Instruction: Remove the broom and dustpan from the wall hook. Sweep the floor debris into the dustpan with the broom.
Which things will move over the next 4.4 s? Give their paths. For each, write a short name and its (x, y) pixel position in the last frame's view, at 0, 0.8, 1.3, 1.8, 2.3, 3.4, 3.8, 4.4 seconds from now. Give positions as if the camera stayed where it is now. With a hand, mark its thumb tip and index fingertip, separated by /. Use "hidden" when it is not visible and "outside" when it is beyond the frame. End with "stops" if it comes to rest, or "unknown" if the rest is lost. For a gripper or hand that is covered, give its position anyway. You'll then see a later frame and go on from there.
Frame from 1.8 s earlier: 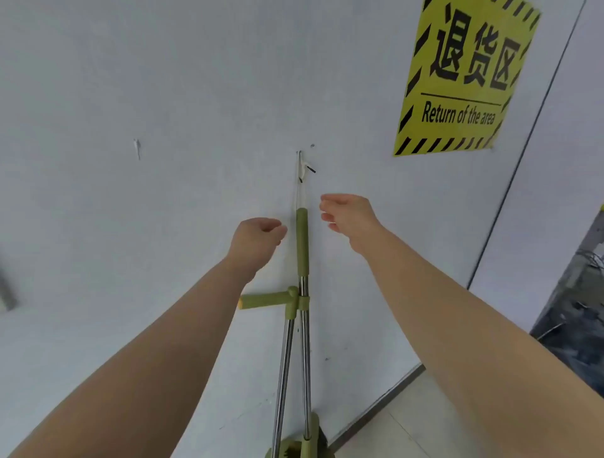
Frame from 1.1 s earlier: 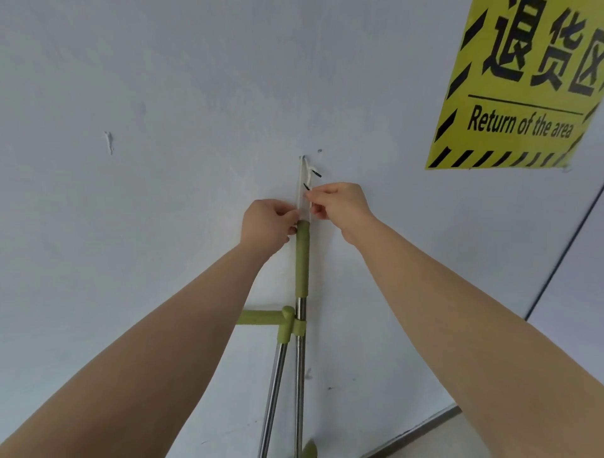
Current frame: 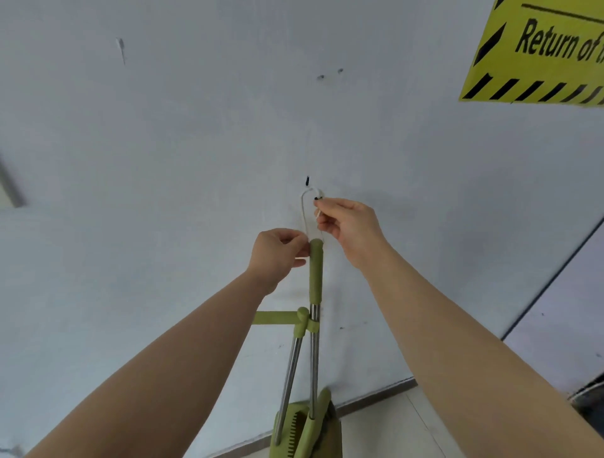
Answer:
green broom with metal handle and cord loop: (314, 354) (285, 384) (285, 398) (293, 410) (309, 416) outside outside hidden
green long-handled dustpan: (286, 430) (254, 442) (252, 441) (269, 446) outside outside outside outside
left hand: (301, 240)/(308, 243) (286, 287)/(294, 292) (280, 307)/(287, 313) (288, 379)/(284, 374) (305, 399)/(295, 406) (367, 424)/(347, 417) outside unknown
right hand: (317, 204)/(316, 208) (312, 286)/(309, 287) (312, 324)/(309, 324) (316, 347)/(315, 347) (331, 366)/(327, 365) outside outside unknown

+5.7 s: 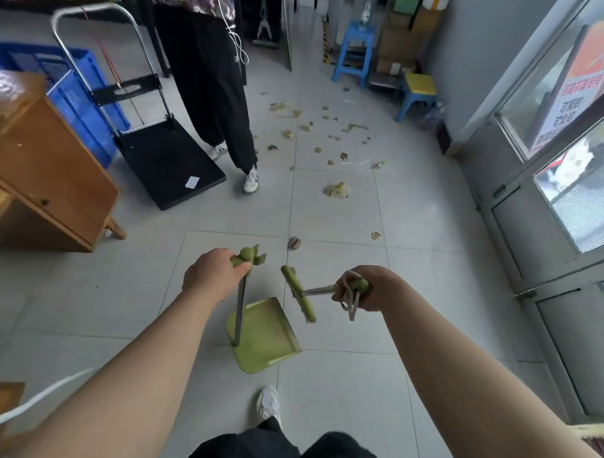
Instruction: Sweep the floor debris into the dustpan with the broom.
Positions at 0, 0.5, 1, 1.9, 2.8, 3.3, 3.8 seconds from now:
green broom with metal handle and cord loop: (313, 291) (317, 227) (352, 181) (394, 149) (354, 97) (384, 107) (400, 140)
green long-handled dustpan: (261, 332) (284, 247) (331, 197) (364, 154) (326, 101) (339, 102) (355, 114)
cardboard and tape scraps: (326, 151) (326, 151) (326, 151) (326, 151) (337, 63) (314, 138) (314, 138)
left hand: (249, 260)/(236, 269) (276, 205)/(265, 215) (310, 168)/(303, 176) (348, 120)/(340, 128) (321, 82)/(314, 86) (338, 84)/(330, 88) (352, 96)/(345, 97)
right hand: (342, 284)/(339, 284) (336, 224)/(334, 221) (372, 175)/(368, 172) (409, 138)/(406, 137) (372, 103)/(373, 101) (404, 107)/(402, 104) (413, 138)/(414, 132)

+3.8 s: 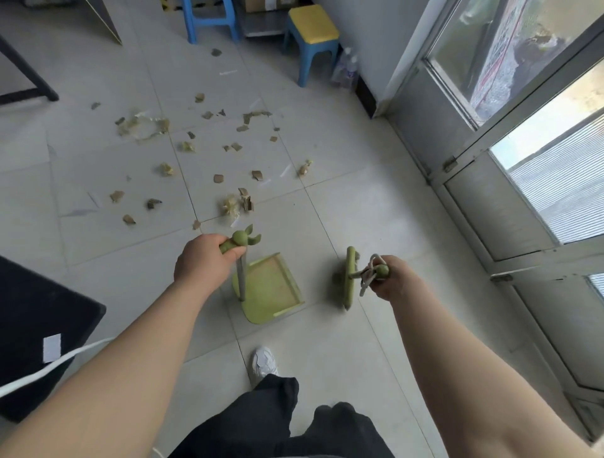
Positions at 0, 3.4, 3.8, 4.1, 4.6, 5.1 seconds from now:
green broom with metal handle and cord loop: (355, 276) hidden hidden (344, 98) (302, 83) (342, 63)
green long-handled dustpan: (266, 288) (201, 172) (260, 144) (285, 121) (280, 107) (295, 90)
cardboard and tape scraps: (210, 161) (210, 161) (210, 161) (210, 161) (244, 43) (248, 33)
left hand: (242, 244)/(230, 257) (180, 135)/(170, 148) (236, 107)/(230, 115) (256, 93)/(251, 104) (255, 87)/(252, 96) (269, 64)/(263, 77)

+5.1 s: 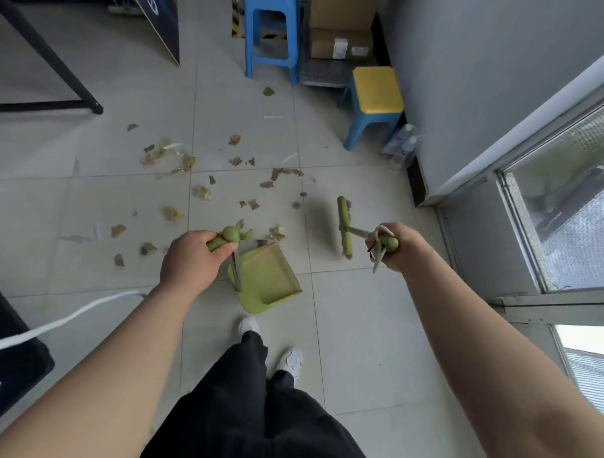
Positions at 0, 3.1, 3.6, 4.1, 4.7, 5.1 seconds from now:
green broom with metal handle and cord loop: (354, 230) (237, 208) (289, 156) (359, 102) (326, 75) (314, 73)
green long-handled dustpan: (263, 278) (196, 273) (230, 220) (303, 122) (310, 99) (297, 92)
cardboard and tape scraps: (217, 194) (164, 183) (202, 196) (202, 196) (202, 196) (200, 177)
left hand: (234, 240)/(223, 251) (161, 249)/(157, 259) (194, 191)/(191, 205) (271, 100)/(266, 111) (273, 80)/(268, 93) (265, 73)/(262, 85)
right hand: (378, 232)/(379, 233) (249, 186)/(243, 181) (311, 141)/(311, 137) (370, 92)/(370, 87) (325, 90)/(326, 83) unknown

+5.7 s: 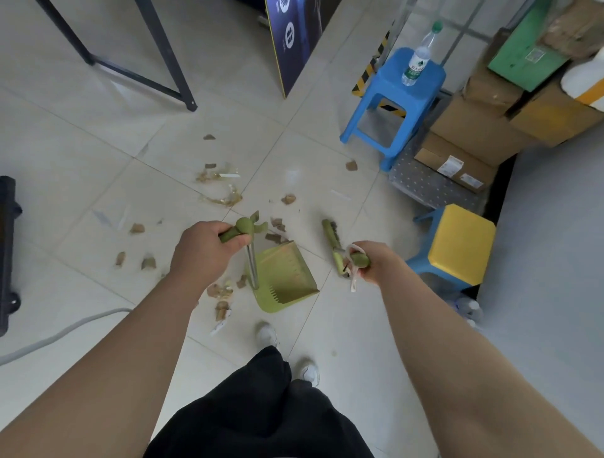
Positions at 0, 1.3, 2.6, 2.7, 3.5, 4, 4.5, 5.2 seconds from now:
green broom with metal handle and cord loop: (338, 252) (374, 164) (322, 172) (320, 176) (273, 230) (296, 157) (271, 149) (262, 107)
green long-handled dustpan: (280, 276) (352, 193) (307, 209) (301, 222) (254, 288) (245, 234) (266, 185) (250, 152)
cardboard and tape scraps: (226, 210) (226, 210) (244, 212) (243, 215) (212, 236) (210, 194) (230, 147) (212, 137)
left hand: (249, 234)/(239, 244) (317, 168)/(309, 183) (266, 194)/(265, 211) (256, 205)/(255, 223) (206, 270)/(203, 295) (196, 227)/(196, 252) (212, 178)/(217, 199) (198, 155)/(206, 174)
right hand: (350, 248)/(350, 249) (382, 167)/(381, 164) (344, 164)/(344, 161) (356, 163)/(353, 161) (297, 217)/(296, 215) (303, 152)/(304, 148) (281, 126)/(285, 120) (270, 107)/(268, 104)

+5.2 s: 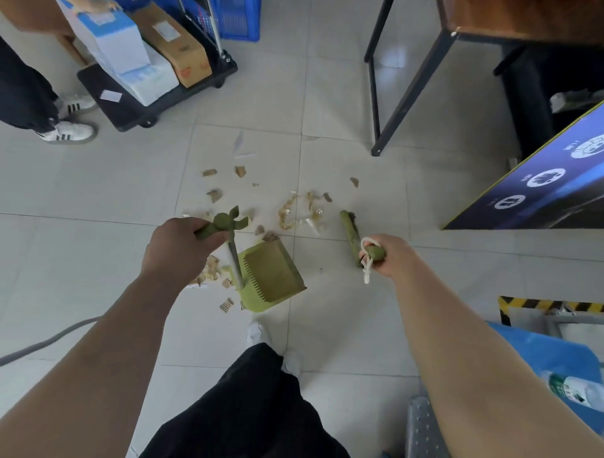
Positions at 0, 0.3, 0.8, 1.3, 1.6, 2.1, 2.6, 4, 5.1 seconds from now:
green broom with metal handle and cord loop: (357, 244) (315, 229) (381, 159) (386, 138) (361, 146) (353, 130) (314, 134) (286, 89) (238, 98)
green long-handled dustpan: (266, 275) (256, 249) (287, 194) (336, 158) (340, 165) (333, 166) (294, 150) (292, 96) (270, 119)
cardboard and tape scraps: (260, 229) (260, 204) (284, 181) (284, 181) (284, 181) (284, 181) (255, 166) (276, 119) (236, 106)
left hand: (226, 229)/(211, 247) (231, 203)/(215, 218) (262, 149)/(247, 167) (300, 129)/(289, 147) (303, 133)/(295, 151) (287, 135)/(280, 153) (249, 114)/(238, 135) (249, 83)/(250, 105) (226, 123)/(229, 142)
right hand: (363, 252)/(362, 249) (327, 240)/(324, 240) (399, 167)/(399, 162) (392, 151)/(387, 149) (374, 157)/(362, 158) (378, 128)/(377, 124) (343, 124)/(339, 120) (298, 83)/(299, 83) (257, 98)/(254, 100)

